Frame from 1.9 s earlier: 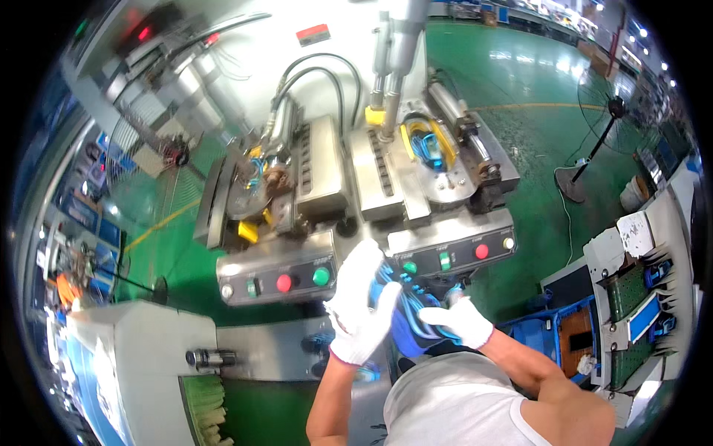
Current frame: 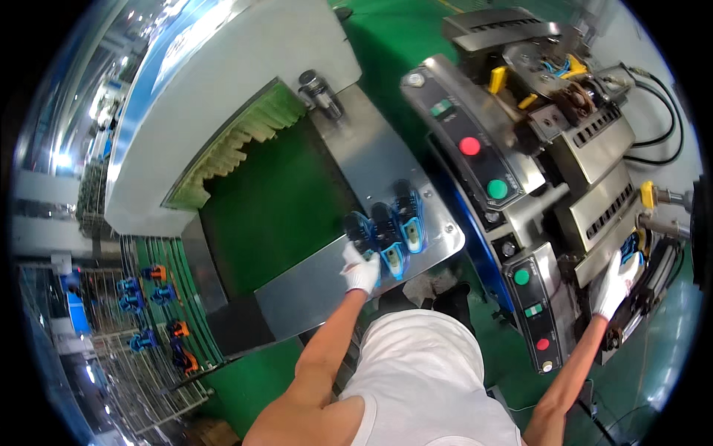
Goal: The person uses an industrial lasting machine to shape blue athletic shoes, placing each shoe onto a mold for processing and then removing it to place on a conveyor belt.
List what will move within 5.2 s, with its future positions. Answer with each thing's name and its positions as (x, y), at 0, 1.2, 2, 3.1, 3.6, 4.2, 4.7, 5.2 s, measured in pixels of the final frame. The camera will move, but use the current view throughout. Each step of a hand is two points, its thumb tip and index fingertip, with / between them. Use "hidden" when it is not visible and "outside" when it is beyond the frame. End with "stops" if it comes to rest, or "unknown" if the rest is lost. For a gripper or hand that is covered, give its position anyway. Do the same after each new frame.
blue and black athletic shoe: (631, 250) hidden hidden (665, 272) (665, 272) (665, 272) hidden hidden
blue and black athletic shoe: (556, 67) (556, 67) (556, 67) (566, 94) (560, 77) (328, 213) (352, 240) (352, 245)
blue and black athletic shoe: (409, 216) (424, 203) (423, 208) (421, 216) stops
blue and black athletic shoe: hidden hidden (292, 164) (573, 252) (588, 220) (569, 113) (584, 108) (551, 88)
left hand: (374, 255)/(350, 241) (262, 122)/(254, 121) (297, 179)/(281, 169) (564, 96)/(560, 71) (561, 73)/(554, 46) (325, 224)/(307, 210) (372, 256)/(345, 252) (368, 264)/(346, 261)
right hand: (616, 254)/(632, 253) (442, 240)/(464, 222) (429, 231)/(448, 214) (545, 290)/(551, 263) (569, 256)/(571, 243) (562, 102)/(564, 105) (579, 92)/(580, 94) (488, 206)/(490, 174)

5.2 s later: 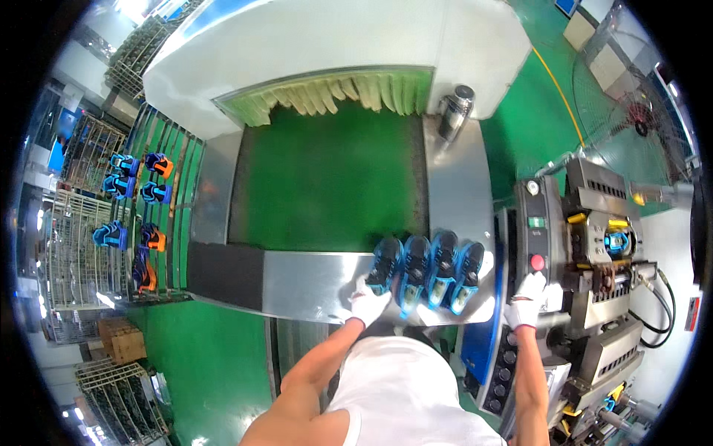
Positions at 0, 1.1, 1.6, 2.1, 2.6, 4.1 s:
blue and black athletic shoe: (413, 274) (450, 397) outside outside hidden hidden
blue and black athletic shoe: (384, 268) (447, 336) outside outside hidden hidden
left hand: (392, 293)/(369, 277) (413, 342)/(410, 322) outside outside (374, 255)/(371, 247) (333, 118)/(323, 112)
right hand: (516, 294)/(536, 274) (436, 386)/(450, 392) outside outside (431, 420)/(444, 413) (373, 205)/(385, 190)

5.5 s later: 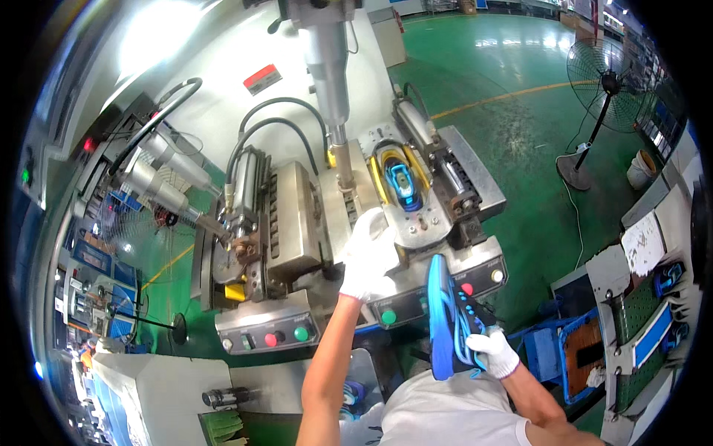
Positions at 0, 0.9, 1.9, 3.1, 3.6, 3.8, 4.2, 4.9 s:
blue and black athletic shoe: (401, 182) (368, 243) (335, 426) stops
blue and black athletic shoe: (452, 318) (439, 200) (403, 159) stops
left hand: (389, 233)/(374, 214) (371, 277)/(358, 259) (359, 423)/(345, 437) outside outside outside outside outside
right hand: (467, 342)/(459, 322) (447, 216)/(449, 217) (396, 316)/(374, 289) (336, 403)/(321, 392) outside outside outside outside/(306, 439)

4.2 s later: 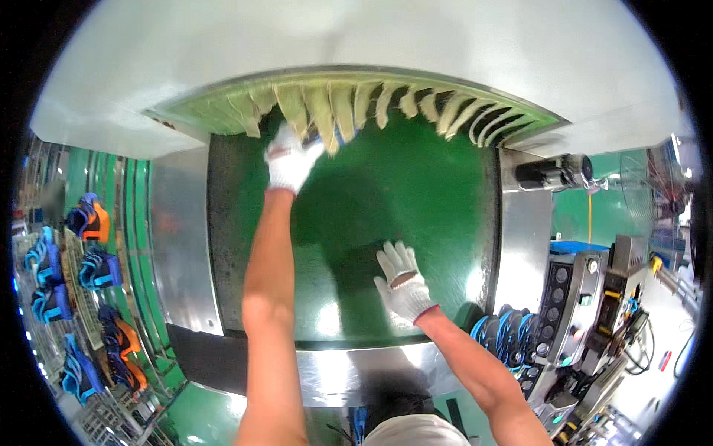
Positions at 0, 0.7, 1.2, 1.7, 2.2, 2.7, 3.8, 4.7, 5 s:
blue and black athletic shoe: (486, 337) (486, 337) (486, 337) (486, 337) (486, 337) (486, 337) (486, 337) outside outside
blue and black athletic shoe: (626, 304) (626, 304) (626, 304) (618, 288) (628, 313) (439, 365) (441, 376) outside outside
blue and black athletic shoe: (329, 138) (508, 400) (572, 418) (572, 407) (638, 330) (608, 280) (633, 294) stops
left hand: (330, 143)/(303, 125) (483, 397)/(503, 380) (627, 331)/(637, 316) (619, 289)/(626, 270) (615, 313)/(628, 286) (425, 360)/(404, 355) (431, 369)/(418, 360) (487, 441)/(492, 427) outside
right hand: (381, 281)/(385, 254) (493, 409)/(522, 376) (560, 432)/(567, 406) (563, 427)/(563, 408) (629, 327)/(628, 326) (609, 274)/(609, 276) (498, 364)/(524, 337) outside outside

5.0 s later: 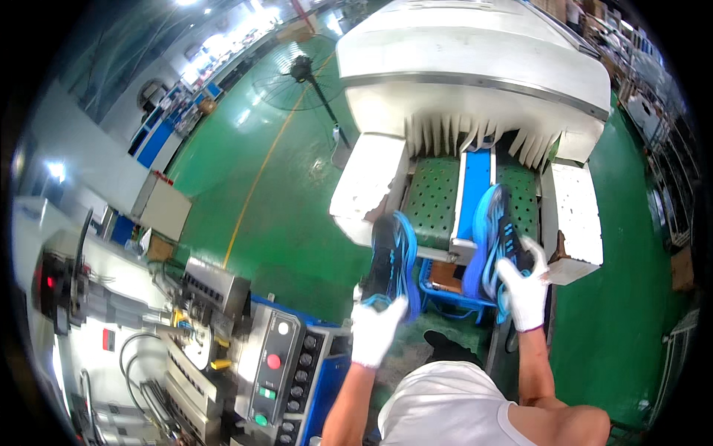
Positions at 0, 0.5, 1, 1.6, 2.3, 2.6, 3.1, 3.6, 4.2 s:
blue and black athletic shoe: (494, 245) (510, 169) hidden hidden hidden hidden hidden (510, 142) (510, 142)
blue and black athletic shoe: (392, 265) (434, 141) hidden hidden hidden hidden hidden (435, 133) (435, 133)
blue and black athletic shoe: (194, 314) (194, 314) (194, 314) (194, 314) (194, 314) (194, 314) (194, 314) (194, 314) (214, 315)
blue and black athletic shoe: hidden hidden hidden hidden hidden outside outside outside (308, 338)
left hand: (405, 299)/(387, 296) (441, 158)/(418, 143) outside outside outside outside outside outside (221, 309)/(206, 318)
right hand: (503, 265)/(522, 242) (501, 155)/(522, 141) (371, 382)/(352, 370) outside outside outside outside (287, 443)/(285, 435) (345, 354)/(340, 346)

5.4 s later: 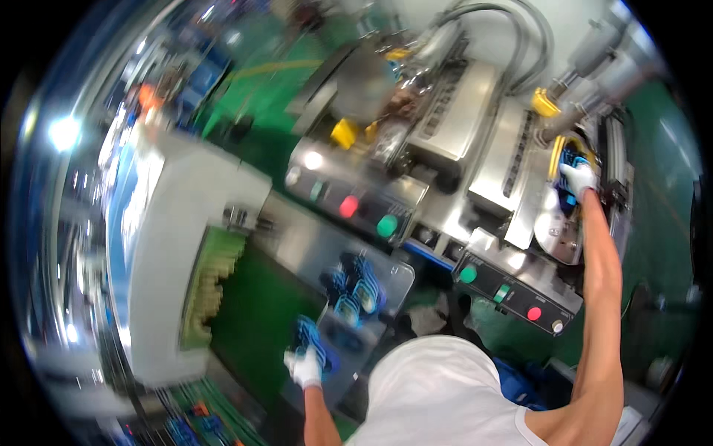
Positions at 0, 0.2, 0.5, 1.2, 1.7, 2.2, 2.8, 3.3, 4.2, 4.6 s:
blue and black athletic shoe: (341, 297) (341, 297) (341, 297) (341, 304) (478, 397) outside outside hidden hidden hidden
blue and black athletic shoe: (312, 345) (326, 333) (322, 332) (297, 326) (461, 383) outside outside hidden hidden hidden
blue and black athletic shoe: (573, 173) (557, 172) (575, 177) (575, 177) (575, 177) (575, 177) (575, 177) (575, 177) hidden hidden
left hand: (312, 351)/(288, 351) (340, 337)/(322, 340) (347, 340)/(329, 337) (304, 333)/(293, 326) (438, 376)/(451, 352) outside (524, 423)/(536, 413) (286, 334)/(278, 328) (230, 267)/(227, 267) (251, 268)/(241, 268)
right hand: (562, 165)/(569, 173) (552, 178)/(570, 161) (474, 277)/(468, 245) (346, 310)/(364, 289) (471, 405)/(494, 399) outside outside (435, 345)/(447, 320) (391, 289)/(398, 269) (395, 288)/(404, 271)

